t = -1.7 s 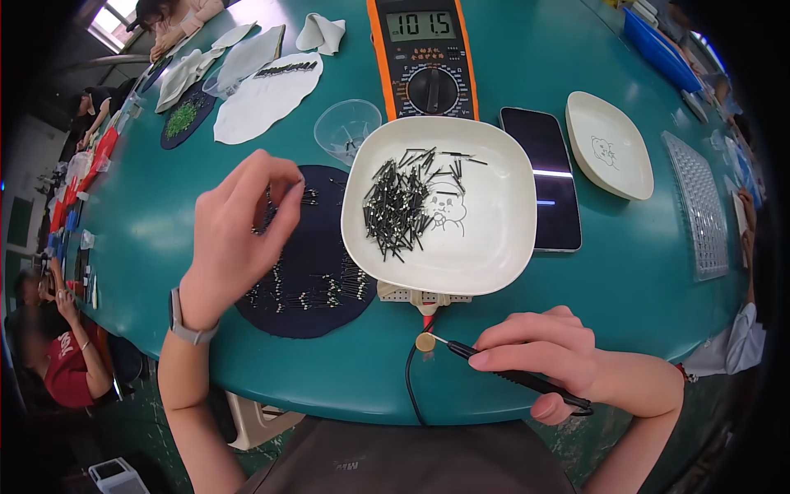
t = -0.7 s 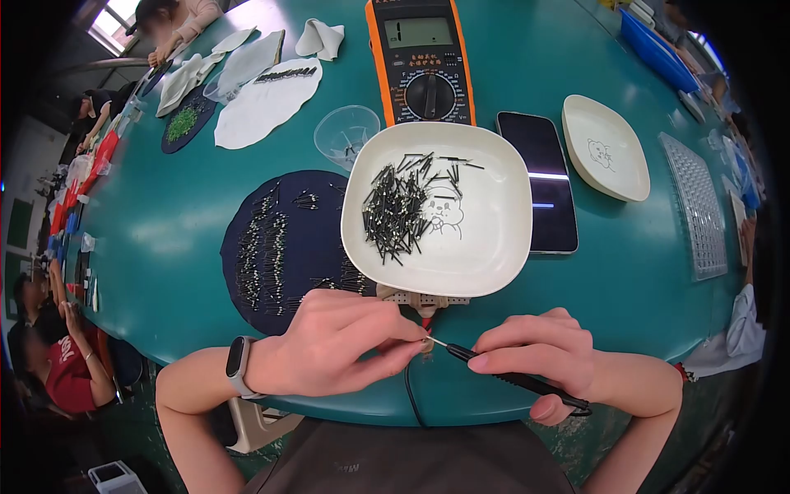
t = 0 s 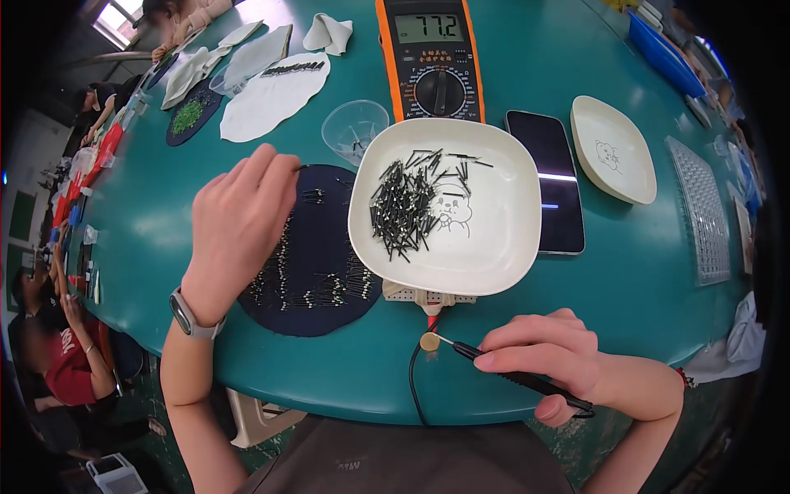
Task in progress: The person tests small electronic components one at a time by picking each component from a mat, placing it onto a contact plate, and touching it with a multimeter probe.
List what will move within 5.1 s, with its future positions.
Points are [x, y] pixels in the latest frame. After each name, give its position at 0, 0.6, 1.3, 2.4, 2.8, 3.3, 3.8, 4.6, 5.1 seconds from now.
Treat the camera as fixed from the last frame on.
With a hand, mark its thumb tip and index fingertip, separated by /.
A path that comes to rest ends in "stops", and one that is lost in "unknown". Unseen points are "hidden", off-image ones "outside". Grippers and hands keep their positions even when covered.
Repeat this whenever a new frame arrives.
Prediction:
small black pin component: [302, 167] [430, 337] hidden hidden hidden hidden hidden hidden hidden
small black pin component: hidden hidden hidden hidden hidden hidden [321, 182] [429, 336] [430, 339]
left hand: [292, 187]/[291, 183] [417, 340]/[423, 334] [336, 230]/[321, 233] [418, 347]/[423, 338] [419, 344]/[425, 335] [337, 230]/[319, 233] [309, 191]/[305, 185] [421, 347]/[423, 335] [420, 345]/[426, 334]

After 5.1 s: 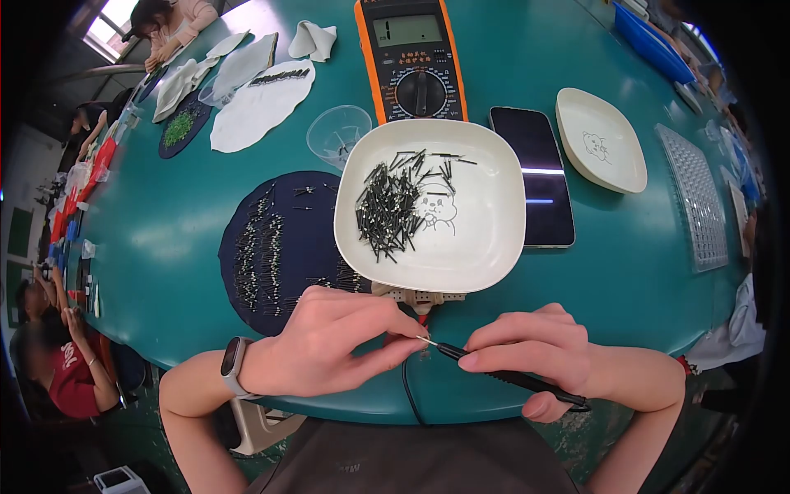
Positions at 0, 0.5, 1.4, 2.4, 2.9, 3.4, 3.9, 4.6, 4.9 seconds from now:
black multimeter probe: [506, 375] [508, 376] [506, 374] [516, 367] [530, 364] [519, 357] [505, 359] [493, 363] [504, 363]
left hand: [411, 345]/[415, 333] [313, 218]/[297, 216] [293, 193]/[289, 187] [389, 400]/[397, 393] [416, 401]/[425, 389] [411, 385]/[416, 370] [403, 381]/[408, 368] [355, 465]/[357, 461] [399, 346]/[405, 339]
right hand: [506, 421]/[466, 355] [513, 423]/[467, 357] [506, 421]/[468, 357] [515, 416]/[469, 337] [507, 388]/[487, 354] [493, 377]/[474, 339] [522, 391]/[470, 323] [526, 407]/[469, 339] [524, 412]/[473, 345]

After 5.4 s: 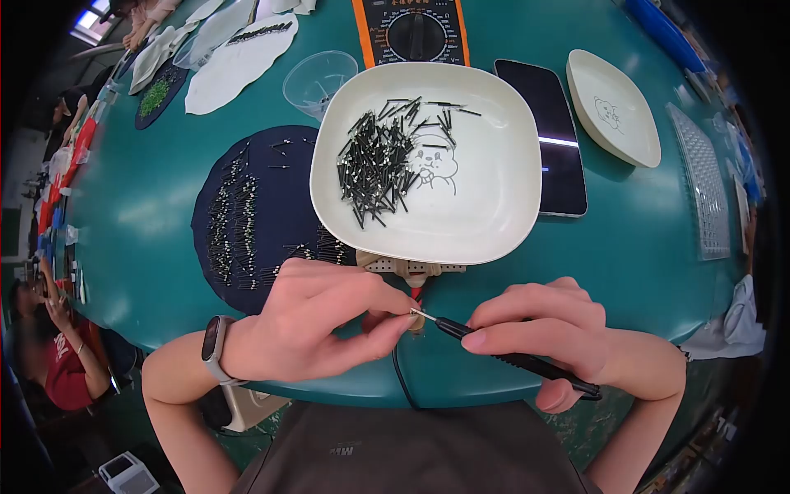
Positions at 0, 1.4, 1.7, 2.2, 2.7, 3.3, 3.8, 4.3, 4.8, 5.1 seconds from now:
left hand: [399, 319]/[402, 309] [256, 198]/[255, 197] [250, 184]/[249, 177] [302, 231]/[304, 224] [397, 318]/[402, 310] [384, 301]/[378, 297] [253, 166]/[260, 149] [386, 319]/[392, 312] [404, 319]/[407, 310] [401, 318]/[405, 307]
right hand: [522, 419]/[470, 336] [562, 403]/[491, 321] [558, 405]/[486, 326] [551, 412]/[471, 330] [524, 409]/[470, 336] [542, 414]/[476, 337] [551, 415]/[475, 334] [527, 409]/[473, 332] [515, 410]/[473, 335] [525, 410]/[475, 335]

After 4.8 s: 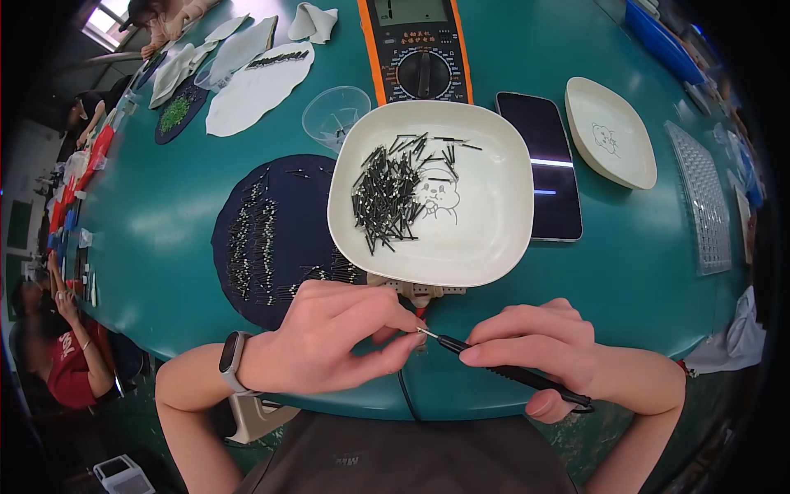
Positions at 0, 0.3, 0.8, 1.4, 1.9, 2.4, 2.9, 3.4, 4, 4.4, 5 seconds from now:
small black pin component: hidden hidden hidden hidden hidden hidden [404, 335] [421, 331] [422, 330] [420, 332] hidden
left hand: [409, 335]/[411, 327] [407, 335]/[410, 325] [278, 178]/[270, 169] [407, 336]/[410, 325] [410, 338]/[406, 331] [281, 183]/[278, 173] [378, 328]/[384, 321] [413, 339]/[407, 333] [413, 339]/[407, 333] [413, 340]/[410, 331] [296, 286]/[288, 245]
right hand: [506, 417]/[469, 350] [515, 417]/[471, 350] [531, 415]/[471, 347] [516, 418]/[471, 348] [516, 418]/[469, 352] [532, 418]/[471, 347] [525, 416]/[470, 346] [509, 420]/[468, 352] [523, 419]/[471, 353] [521, 420]/[469, 354] [529, 422]/[472, 351]

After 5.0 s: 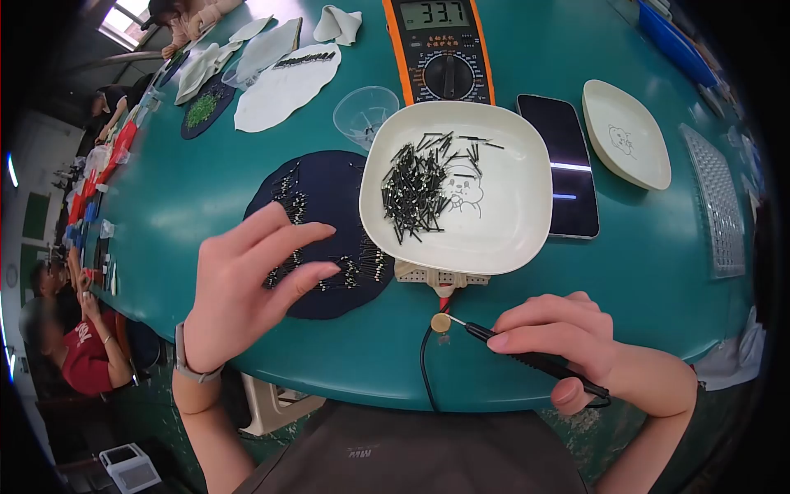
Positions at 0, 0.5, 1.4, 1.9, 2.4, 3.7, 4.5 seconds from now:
bunch of black pin components: [344, 270] [344, 270] [348, 259] [345, 263] [345, 263] [338, 233] [324, 182]
left hand: [327, 272]/[321, 233] [332, 288]/[337, 257] [334, 275]/[334, 253] [334, 326]/[336, 295] [324, 289]/[314, 258] [327, 250]/[326, 230] [310, 195]/[305, 188]
right hand: [547, 405]/[495, 337] [540, 407]/[493, 336] [536, 406]/[493, 336] [550, 408]/[493, 334] [546, 407]/[489, 333] [531, 401]/[488, 334] [532, 402]/[490, 333]

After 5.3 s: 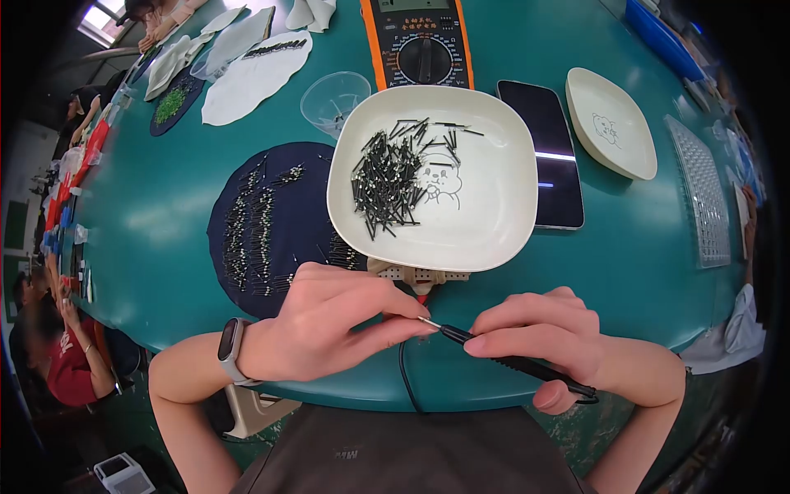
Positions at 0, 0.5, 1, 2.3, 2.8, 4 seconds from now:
black multimeter probe: [511, 361] [515, 361] [519, 361] [527, 359] [515, 361] [521, 365]
left hand: [420, 335]/[413, 313] [419, 332]/[412, 313] [425, 335]/[416, 316] [410, 333]/[427, 313] [413, 328]/[433, 312] [275, 169]/[272, 157]
right hand: [516, 411]/[472, 339] [526, 409]/[473, 340] [524, 404]/[477, 339] [536, 410]/[483, 338] [514, 411]/[474, 340] [543, 414]/[479, 342]

